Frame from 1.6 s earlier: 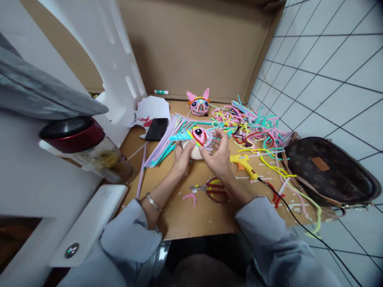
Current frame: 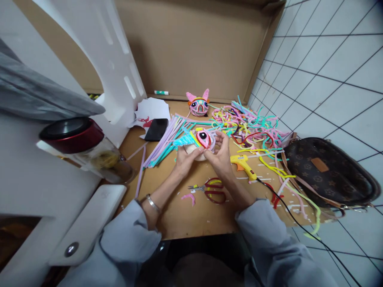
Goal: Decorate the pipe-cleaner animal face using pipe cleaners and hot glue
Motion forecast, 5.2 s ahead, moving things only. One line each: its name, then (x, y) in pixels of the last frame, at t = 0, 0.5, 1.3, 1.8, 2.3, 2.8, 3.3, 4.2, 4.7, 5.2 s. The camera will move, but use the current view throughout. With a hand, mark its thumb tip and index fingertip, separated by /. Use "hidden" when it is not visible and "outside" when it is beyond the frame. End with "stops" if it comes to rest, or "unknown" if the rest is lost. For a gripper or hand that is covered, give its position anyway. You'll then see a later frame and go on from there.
pipe-cleaner animal face with turquoise ears: (200, 141) (201, 142) (204, 140) (202, 140) (202, 141) (210, 147) (209, 143) (211, 140) (205, 146) (202, 146)
left hand: (204, 147)/(198, 138) (204, 148)/(200, 141) (207, 146)/(203, 144) (206, 145)/(201, 139) (205, 149)/(198, 136) (207, 156)/(202, 142) (200, 144)/(196, 145) (198, 145)/(200, 145) (197, 148)/(191, 149) (198, 156)/(187, 150)
right hand: (202, 149)/(215, 133) (203, 149)/(215, 134) (207, 149)/(219, 132) (208, 149)/(218, 132) (211, 147)/(219, 131) (218, 142)/(213, 140) (213, 141)/(214, 140) (214, 141)/(217, 138) (204, 154)/(210, 145) (206, 158)/(213, 144)

